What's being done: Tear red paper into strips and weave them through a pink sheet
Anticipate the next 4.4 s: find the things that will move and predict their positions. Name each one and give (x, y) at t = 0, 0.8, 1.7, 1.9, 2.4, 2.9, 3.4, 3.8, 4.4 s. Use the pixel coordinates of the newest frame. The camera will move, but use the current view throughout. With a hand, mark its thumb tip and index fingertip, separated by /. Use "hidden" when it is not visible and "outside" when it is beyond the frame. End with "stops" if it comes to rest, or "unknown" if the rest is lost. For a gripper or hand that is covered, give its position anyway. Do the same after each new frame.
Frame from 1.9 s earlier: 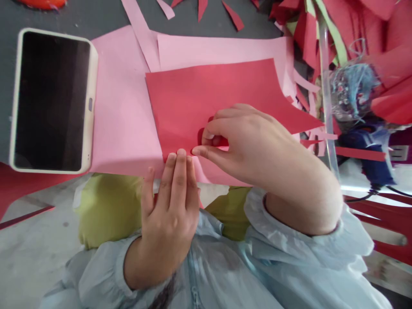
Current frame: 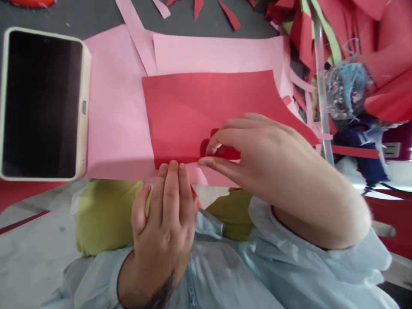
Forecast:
red paper sheet: (212, 113) (205, 121) (204, 120) (205, 120) (208, 121) (207, 122) (204, 121) (204, 118) (209, 119)
left hand: (191, 194)/(184, 167) (192, 196)/(182, 162) (188, 196)/(189, 165) (185, 195)/(195, 166) (194, 197)/(208, 174) (199, 203)/(177, 174) (185, 192)/(190, 163) (191, 190)/(212, 163) (212, 193)/(204, 165)
right hand: (204, 153)/(212, 161) (230, 159)/(221, 169) (227, 153)/(233, 162) (226, 153)/(233, 163) (225, 156)/(235, 163) (225, 155)/(233, 162) (226, 153)/(232, 162) (226, 152)/(233, 164) (227, 153)/(229, 161)

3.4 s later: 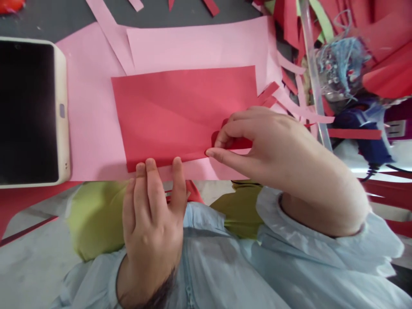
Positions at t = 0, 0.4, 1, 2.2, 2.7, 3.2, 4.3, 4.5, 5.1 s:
left hand: (177, 189)/(176, 160) (184, 187)/(198, 158) (203, 188)/(192, 161) (195, 183)/(202, 159) (204, 182)/(204, 155) (206, 181)/(206, 153) (209, 183)/(207, 152) (207, 182)/(219, 154) (204, 177)/(225, 151)
right hand: (214, 147)/(221, 156) (213, 146)/(222, 158) (214, 147)/(218, 156) (231, 150)/(236, 159) (250, 144)/(250, 155) (249, 144)/(252, 153) (247, 145)/(249, 153) stops

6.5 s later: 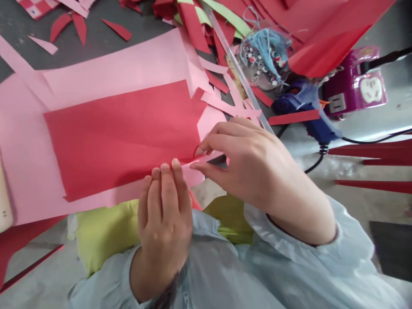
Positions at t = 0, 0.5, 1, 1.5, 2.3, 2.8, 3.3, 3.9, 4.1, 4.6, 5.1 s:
red paper sheet: (127, 137) (127, 135) (127, 134) (127, 133) (126, 136) (135, 136) (139, 138) (133, 141) (129, 144) (126, 147) (130, 143)
left hand: (183, 188)/(183, 161) (186, 187)/(180, 163) (184, 188)/(187, 162) (180, 187)/(195, 161) (177, 187)/(196, 163) (179, 188)/(187, 165) (169, 204)/(145, 180) (127, 215)/(97, 197) (123, 214)/(99, 198) (119, 211)/(113, 191) (117, 204)/(113, 188)
right hand: (200, 155)/(203, 162) (205, 148)/(212, 162) (206, 148)/(211, 161) (227, 165)/(222, 169) (218, 176)/(203, 160) (225, 175)/(207, 159) (223, 179)/(207, 159) (225, 183)/(207, 157) (203, 195)/(184, 161) unknown

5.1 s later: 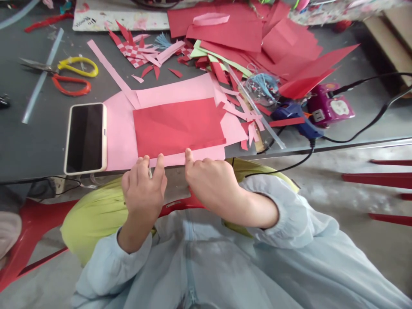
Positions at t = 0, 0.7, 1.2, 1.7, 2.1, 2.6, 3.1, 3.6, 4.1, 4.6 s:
left hand: (161, 170)/(161, 157) (157, 172)/(160, 154) (158, 177)/(162, 156) (166, 180)/(164, 159) (167, 181)/(165, 158) (166, 176)/(165, 151) (162, 171)/(162, 150) (162, 171)/(159, 153) (163, 160)/(157, 150) (176, 150)/(169, 152)
right hand: (201, 167)/(186, 149) (235, 163)/(217, 144) (235, 162)/(223, 146) (218, 163)/(210, 148) (183, 173)/(166, 160) (207, 169)/(184, 151) (232, 162)/(218, 144) (236, 154)/(219, 145) (232, 150)/(223, 154) (192, 144)/(188, 139)

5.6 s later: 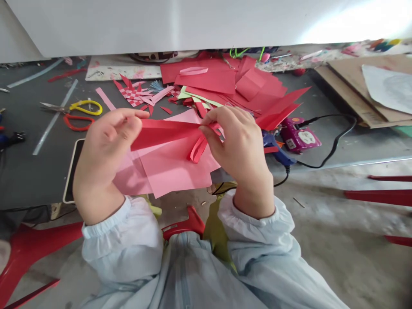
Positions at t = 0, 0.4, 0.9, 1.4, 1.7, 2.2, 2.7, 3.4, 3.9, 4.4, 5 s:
red paper sheet: (169, 133) (176, 144) (175, 150) (176, 153) (180, 153) (177, 156) (179, 158) (180, 163) (178, 163) (183, 166) (181, 168)
left hand: (147, 120)/(147, 121) (144, 124)/(139, 121) (141, 125)/(133, 120) (144, 133)/(143, 129) (143, 129)/(142, 123) (152, 132)/(156, 124) (158, 134)/(163, 129) (161, 130)/(157, 130) (159, 138)/(159, 134) (167, 145)/(175, 132) (171, 148)/(172, 144)
right hand: (207, 126)/(198, 129) (222, 124)/(209, 127) (216, 129)/(215, 122) (214, 129)/(211, 126) (216, 127)/(213, 121) (216, 122)/(213, 114) (187, 132)/(178, 137) (184, 138)/(175, 146) (181, 141)/(177, 146) (184, 143)/(180, 147) (183, 146)/(180, 152)

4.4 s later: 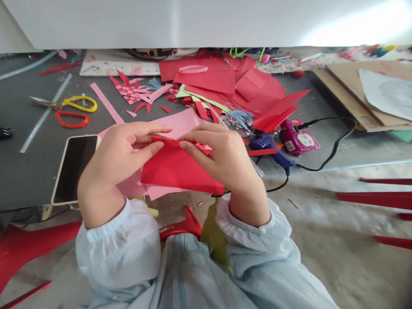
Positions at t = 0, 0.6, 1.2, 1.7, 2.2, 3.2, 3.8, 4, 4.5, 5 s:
red paper sheet: (180, 167) (178, 170) (175, 170) (176, 169) (174, 173) (167, 173) (167, 163) (168, 163) (164, 163) (164, 161)
left hand: (164, 145)/(173, 132) (168, 148)/(169, 144) (168, 138)/(167, 141) (171, 131)/(167, 139) (177, 142)/(172, 146) (162, 139)/(162, 143) (152, 129)/(147, 131) (154, 129)/(148, 131) (150, 126)/(145, 131) (156, 139)/(153, 136)
right hand: (182, 143)/(177, 147) (180, 147)/(178, 152) (180, 145)/(177, 153) (182, 143)/(181, 149) (175, 145)/(175, 151) (180, 155)/(178, 159) (190, 142)/(187, 144) (190, 141)/(181, 143) (192, 138)/(181, 149) (177, 153)/(176, 142)

